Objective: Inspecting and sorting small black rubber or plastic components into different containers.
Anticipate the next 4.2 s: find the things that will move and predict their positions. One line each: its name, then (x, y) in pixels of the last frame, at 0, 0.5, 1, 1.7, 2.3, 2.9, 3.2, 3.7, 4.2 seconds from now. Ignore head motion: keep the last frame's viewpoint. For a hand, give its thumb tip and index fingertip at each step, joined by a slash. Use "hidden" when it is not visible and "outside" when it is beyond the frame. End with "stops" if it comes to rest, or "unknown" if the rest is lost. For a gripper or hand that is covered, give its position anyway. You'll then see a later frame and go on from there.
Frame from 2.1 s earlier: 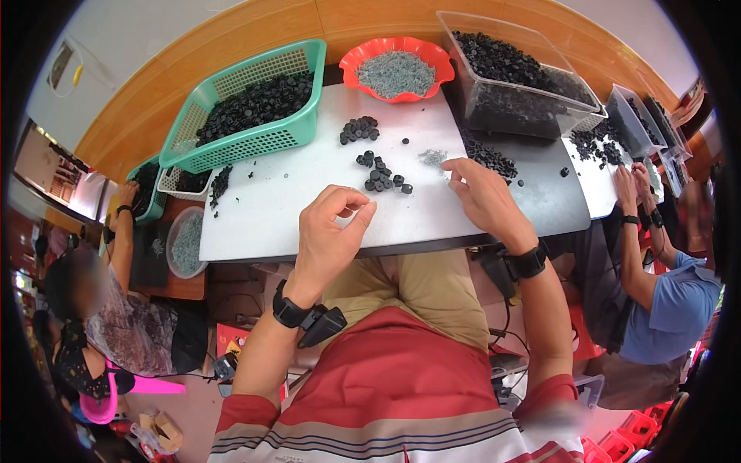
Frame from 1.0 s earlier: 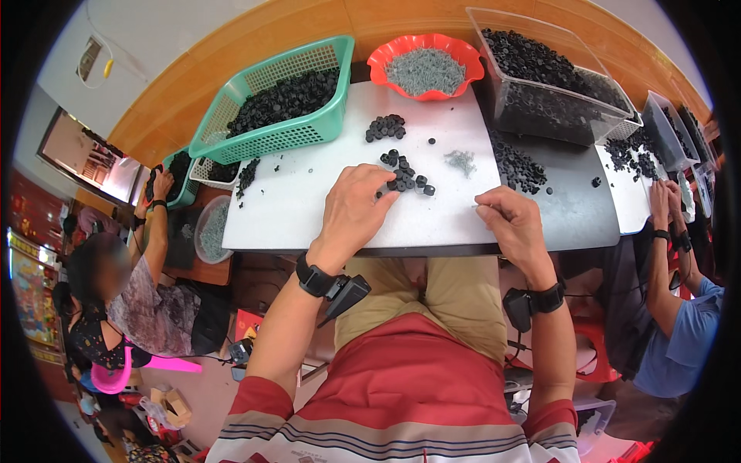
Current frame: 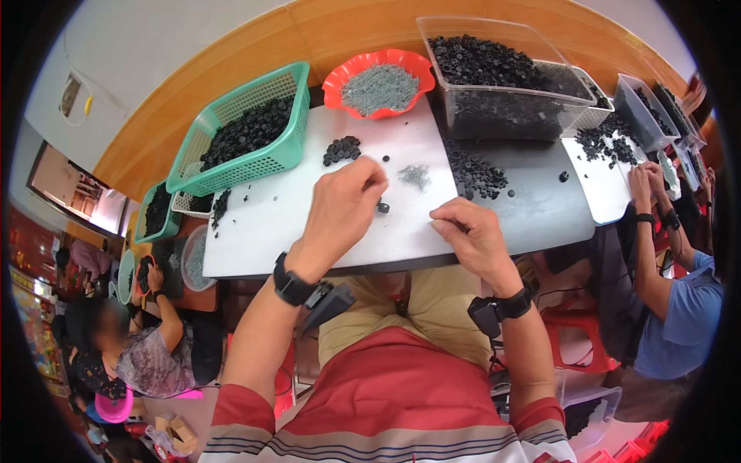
black round insert: hidden hidden hidden hidden (348, 211) (349, 209) (368, 223) (412, 253) (417, 263)
small grey pin: (431, 222) (430, 220) (423, 222) (428, 225) (429, 227) (431, 227) (433, 223) (419, 257) hidden
left hand: (379, 184)/(375, 181) (435, 164)/(433, 156) (343, 209)/(338, 201) (347, 215)/(343, 201) (358, 217)/(353, 203) (351, 217)/(345, 205) (369, 231)/(359, 218) (410, 263)/(403, 242) (413, 271)/(410, 253)
right hand: (437, 223)/(434, 216) (436, 223)/(434, 216) (430, 226)/(427, 219) (434, 228)/(431, 220) (435, 229)/(432, 223) (435, 231)/(432, 223) (437, 233)/(434, 225) (421, 266)/(419, 257) (426, 270)/(426, 261)

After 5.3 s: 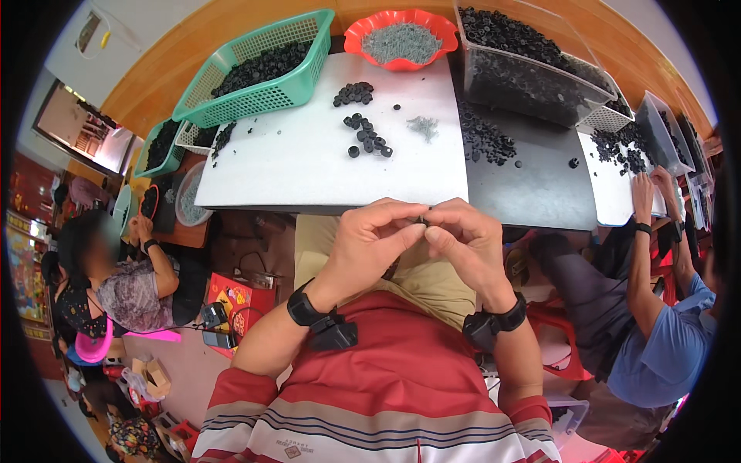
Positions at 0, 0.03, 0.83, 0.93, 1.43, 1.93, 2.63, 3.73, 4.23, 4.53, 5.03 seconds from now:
black round insert: (421, 221) (421, 221) (421, 215) (421, 214) (417, 213) (431, 207) (438, 213) (425, 210) (408, 199) (399, 195) (398, 198)
black plastic cap: (353, 152) (353, 152) (353, 152) (353, 152) (353, 152) (353, 152) hidden (372, 176) (377, 182) (384, 188) (389, 193)
left hand: (417, 230)/(425, 211) (416, 230)/(423, 212) (403, 212)/(416, 198) (402, 211)/(413, 198) (401, 213)/(408, 200) (362, 169)/(356, 155) (359, 167)/(360, 161) (361, 179)/(369, 166) (360, 185)/(372, 170) (366, 191)/(378, 176) (376, 199)/(387, 182)
right hand: (428, 233)/(424, 221) (428, 233)/(424, 220) (422, 228)/(427, 209) (419, 227)/(424, 208) (416, 221)/(422, 204) (423, 217)/(435, 200) (433, 222)/(442, 208) (422, 219)/(429, 200) (407, 209)/(413, 190) (399, 205)/(405, 186) (397, 207)/(403, 188)

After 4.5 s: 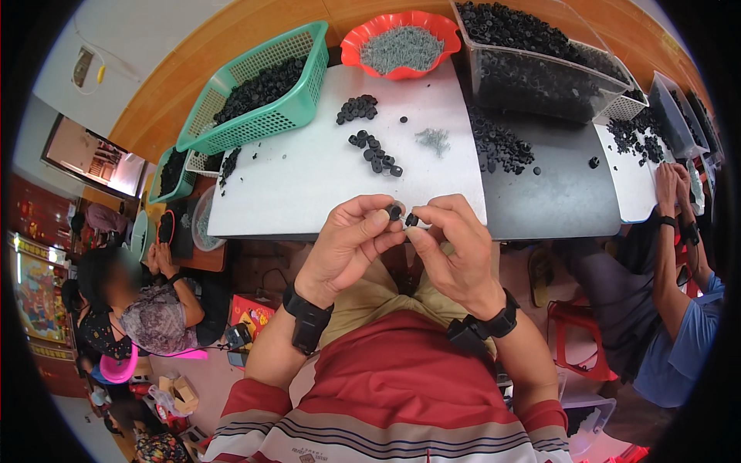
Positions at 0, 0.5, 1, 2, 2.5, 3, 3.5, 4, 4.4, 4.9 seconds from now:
black plastic cap: (395, 212) (401, 218) (409, 220) (422, 222) (424, 225) (429, 228) (430, 226) (433, 221) stops
left hand: (377, 215)/(388, 198) (387, 223)/(398, 204) (394, 227)/(404, 210) (405, 224)/(415, 214) (410, 228)/(419, 220) (418, 231)/(424, 219) (415, 227)/(423, 220) (413, 224)/(426, 215) stops
right hand: (412, 230)/(417, 211) (411, 231)/(414, 211) (417, 232)/(421, 212) (426, 233)/(431, 215) (435, 233)/(436, 220) (434, 238)/(439, 223) (432, 238)/(439, 222) (436, 234)/(443, 216) (438, 231)/(444, 212) (443, 231)/(447, 214)

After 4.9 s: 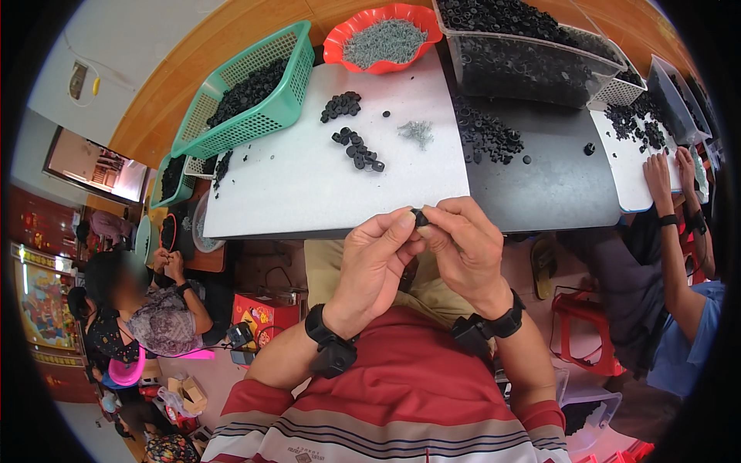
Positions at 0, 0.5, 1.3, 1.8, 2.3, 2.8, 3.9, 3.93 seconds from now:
black plastic cap: (419, 216) (421, 226) (432, 238) hidden hidden hidden hidden hidden
left hand: (400, 220)/(412, 210) (407, 227)/(414, 222) (421, 240)/(427, 231) (421, 249)/(417, 233) (418, 254)/(415, 243) (428, 250)/(424, 237) (293, 133)/(287, 121) (309, 140)/(304, 128)
right hand: (427, 225)/(429, 209) (430, 232)/(431, 217) (432, 244)/(442, 235) (426, 261)/(424, 240) (421, 264)/(422, 248) (431, 265)/(435, 239) (467, 229)/(469, 216) (466, 228)/(468, 215)

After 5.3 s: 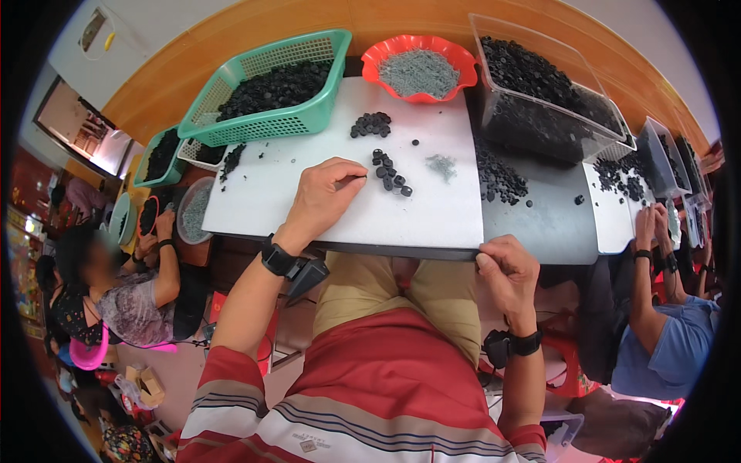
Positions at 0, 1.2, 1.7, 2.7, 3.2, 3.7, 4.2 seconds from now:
black plastic cap: hidden (363, 195) (365, 202) (367, 199) (363, 208) stops
left hand: (359, 182)/(363, 173) (363, 204)/(361, 192) (367, 211)/(371, 195) (369, 209)/(375, 193) (366, 217)/(371, 202) stops
right hand: (479, 258)/(481, 251) (485, 254)/(486, 247) (486, 255)/(485, 248) (484, 254)/(484, 247) (403, 224)/(400, 217) (407, 229)/(405, 222) (492, 184)/(492, 179)

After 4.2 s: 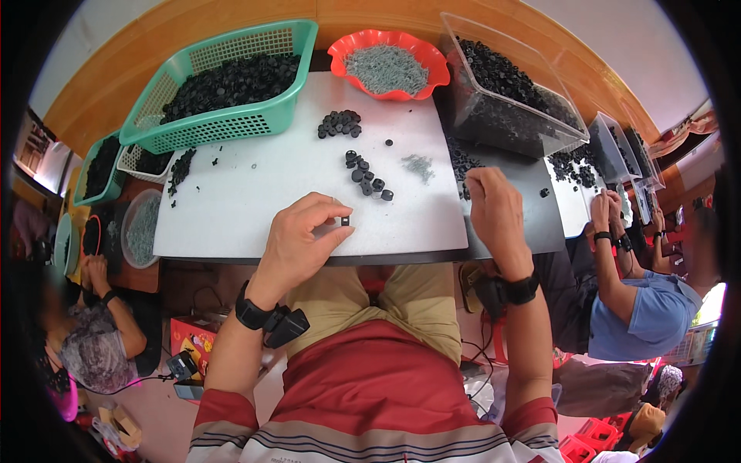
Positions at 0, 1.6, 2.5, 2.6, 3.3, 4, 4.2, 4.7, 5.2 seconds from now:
black plastic cap: (387, 194) (387, 194) (387, 194) (387, 194) (387, 194) (387, 194) (387, 194) (396, 198) (406, 203)
black round insert: hidden hidden hidden hidden hidden hidden (368, 201) (365, 212) (362, 223)
small grey pin: hidden (428, 202) (396, 249) (395, 248) (424, 239) (429, 235) (414, 225) (397, 201) (395, 218)
left hand: (347, 230)/(347, 213) (332, 226)/(328, 206) (383, 235)/(384, 231) (383, 234)/(384, 229) (360, 199)/(361, 189) (362, 205)/(360, 195) (364, 209)/(362, 199) (358, 223)/(365, 208) (363, 235)/(363, 217)
right hand: (470, 184)/(470, 179) (436, 211)/(446, 205) (402, 249)/(405, 239) (403, 249)/(407, 239) (427, 248)/(434, 239) (436, 243)/(440, 237) (424, 231)/(427, 224) (407, 205)/(409, 198) (411, 204)/(412, 198)

